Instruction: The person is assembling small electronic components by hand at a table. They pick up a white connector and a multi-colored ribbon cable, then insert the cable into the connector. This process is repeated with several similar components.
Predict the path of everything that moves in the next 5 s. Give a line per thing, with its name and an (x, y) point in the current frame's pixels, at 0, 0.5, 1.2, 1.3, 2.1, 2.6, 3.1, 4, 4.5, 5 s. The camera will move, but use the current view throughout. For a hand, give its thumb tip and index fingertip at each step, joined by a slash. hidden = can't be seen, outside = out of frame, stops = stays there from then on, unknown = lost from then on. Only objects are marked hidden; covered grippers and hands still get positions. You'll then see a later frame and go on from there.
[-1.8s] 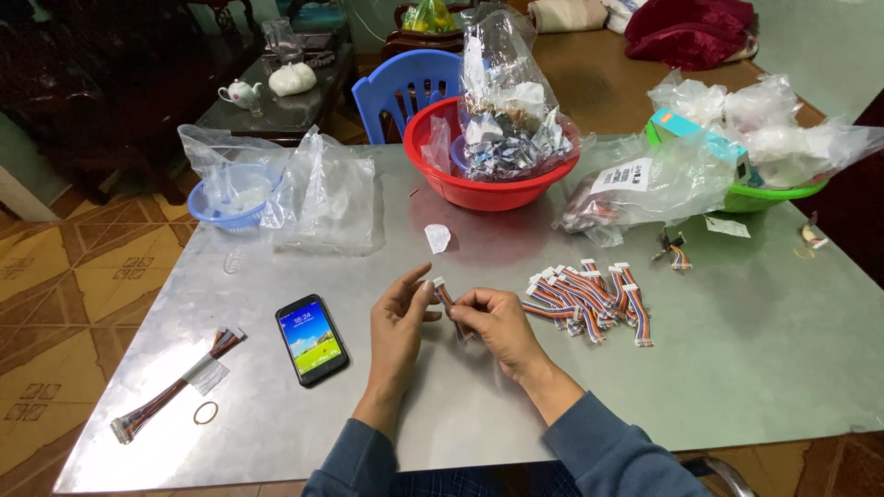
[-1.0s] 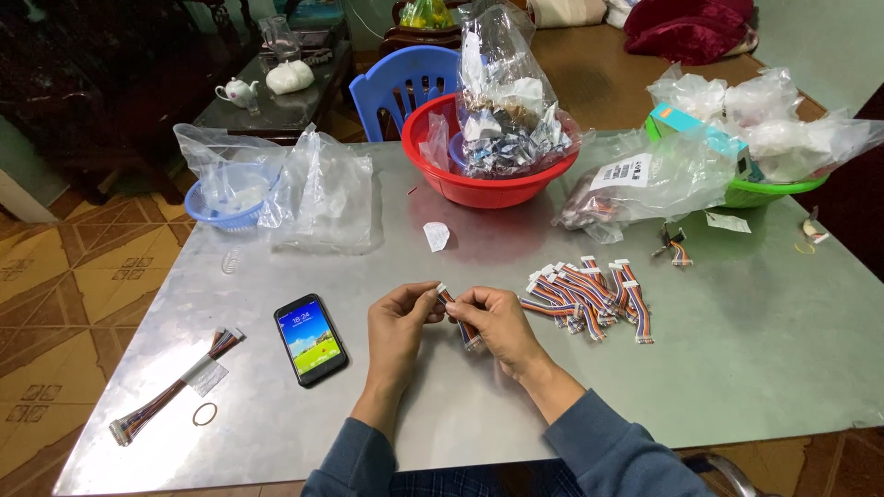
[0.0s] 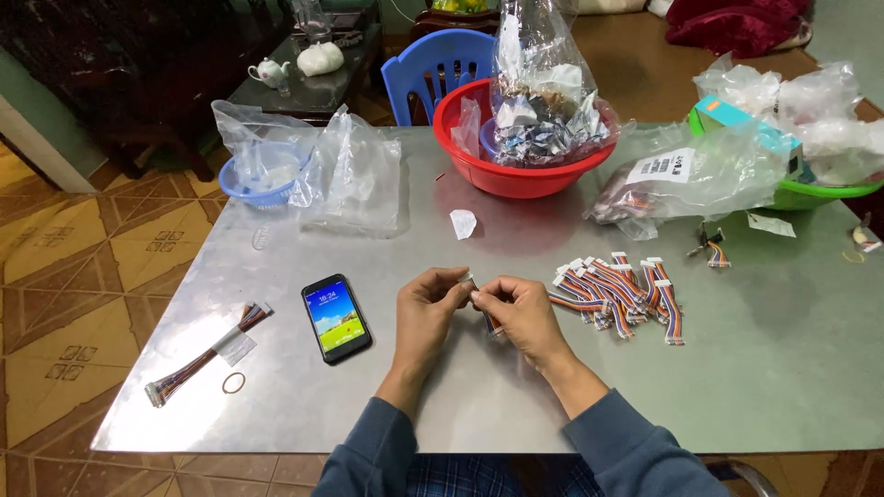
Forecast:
multi-colored ribbon cable with white connector: (483, 305) (512, 304) (662, 293) (663, 297) hidden hidden hidden hidden hidden hidden
multi-colored ribbon cable: hidden hidden hidden hidden (522, 267) (447, 280) (452, 281) (483, 270) (465, 255) (469, 259)
left hand: (471, 286)/(467, 270) (492, 296)/(485, 264) (480, 296)/(482, 274) (477, 297)/(482, 279) (475, 303)/(476, 283) (452, 290)/(444, 264) (445, 289)/(448, 273) (487, 294)/(472, 284) (463, 286)/(465, 286) (468, 284)/(473, 288)
right hand: (469, 302)/(471, 302) (502, 295)/(503, 295) (652, 281)/(680, 279) (652, 292)/(676, 290) (512, 265)/(507, 257) (457, 278)/(458, 284) (460, 282)/(455, 285) (476, 241)/(478, 243) (457, 266)/(459, 267) (456, 272)/(461, 270)

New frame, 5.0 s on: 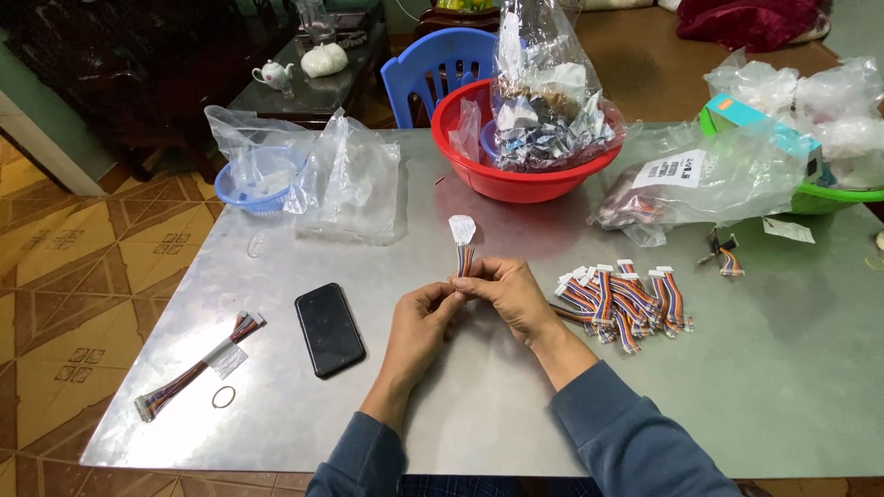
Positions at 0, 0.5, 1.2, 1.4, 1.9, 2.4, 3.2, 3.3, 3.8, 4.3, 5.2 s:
multi-colored ribbon cable: (464, 268) (462, 270) (463, 263) (464, 265) (467, 266) (467, 268) (457, 265) (456, 265) (430, 256) (439, 254) (446, 260)
small white connector: hidden hidden hidden hidden hidden (566, 310) (566, 310) (566, 310) (525, 289) (500, 286) hidden
left hand: (463, 294)/(469, 299) (460, 294)/(466, 295) (462, 292)/(466, 297) (468, 295)/(470, 302) (465, 298)/(468, 300) (461, 294)/(472, 297) (458, 289)/(460, 291) (459, 292)/(462, 293) (439, 281)/(440, 278) (445, 281)/(447, 279) (449, 280)/(451, 281)
right hand: (451, 282)/(456, 280) (451, 282)/(453, 276) (447, 275)/(451, 269) (449, 268)/(454, 267) (485, 235)/(480, 251) (596, 247)/(596, 262) (734, 211)/(737, 213) (620, 206)/(627, 202) (529, 286)/(533, 287) (508, 283)/(510, 286) (452, 260)/(454, 257)

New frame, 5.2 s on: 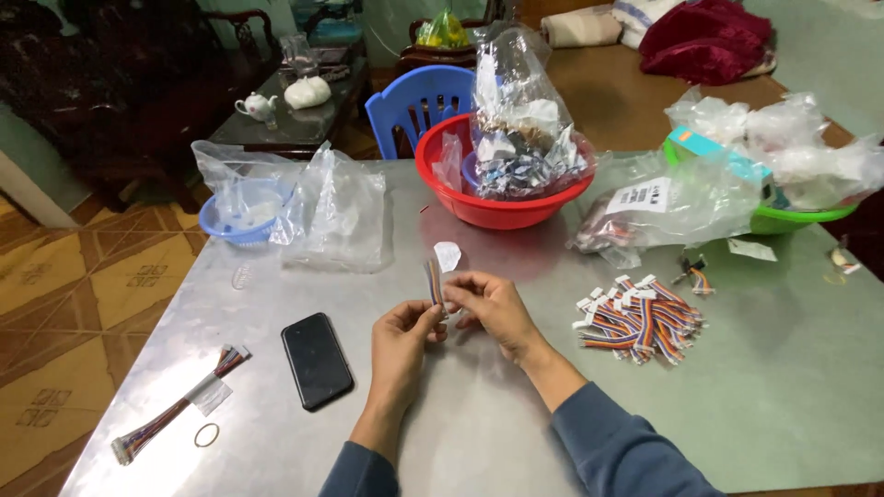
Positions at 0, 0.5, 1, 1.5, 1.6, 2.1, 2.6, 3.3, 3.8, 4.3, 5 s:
multi-colored ribbon cable: (435, 287) (430, 283) (432, 284) (446, 289) (446, 289) (447, 290) (450, 289) (457, 287) (486, 278) stops
small white connector: (459, 306) (459, 306) (459, 306) hidden hidden hidden hidden hidden hidden hidden (440, 300)
left hand: (439, 307)/(440, 308) (434, 308)/(436, 308) (435, 307)/(437, 307) (448, 310)/(450, 311) (447, 310)/(450, 310) (441, 308)/(443, 306) (445, 308)/(449, 307) (450, 310)/(458, 315) (470, 332)/(474, 303) (450, 334)/(439, 313) (440, 301)/(434, 296)
right hand: (441, 287)/(442, 285) (537, 253)/(541, 265) (460, 278)/(456, 285) (439, 305)/(443, 304) (440, 305)/(443, 304) (447, 298)/(448, 298) (447, 301)/(449, 300) (450, 296)/(452, 295) (471, 272)/(472, 276) (468, 283)/(471, 283) (459, 293)/(465, 289)

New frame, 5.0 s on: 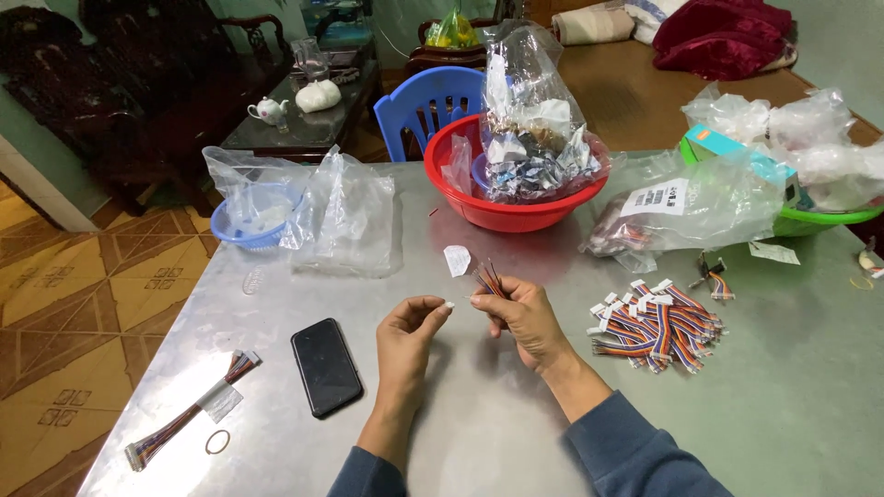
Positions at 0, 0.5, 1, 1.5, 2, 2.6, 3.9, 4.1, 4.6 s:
multi-colored ribbon cable: (492, 284) (483, 291) (481, 295) stops
left hand: (449, 307)/(443, 301) (438, 303)/(438, 296) (439, 302)/(441, 288) (447, 306)/(447, 285) (449, 308)/(447, 288) (453, 314)/(447, 292) (450, 303)/(451, 300) (454, 312)/(452, 293) (460, 316)/(457, 290)
right hand: (467, 299)/(474, 294) (461, 303)/(461, 301) (458, 308)/(461, 303) (461, 310)/(460, 303) (459, 307)/(461, 306) (461, 312)/(460, 309) (459, 306)/(464, 305) (460, 306)/(464, 304) (469, 309)/(470, 309)

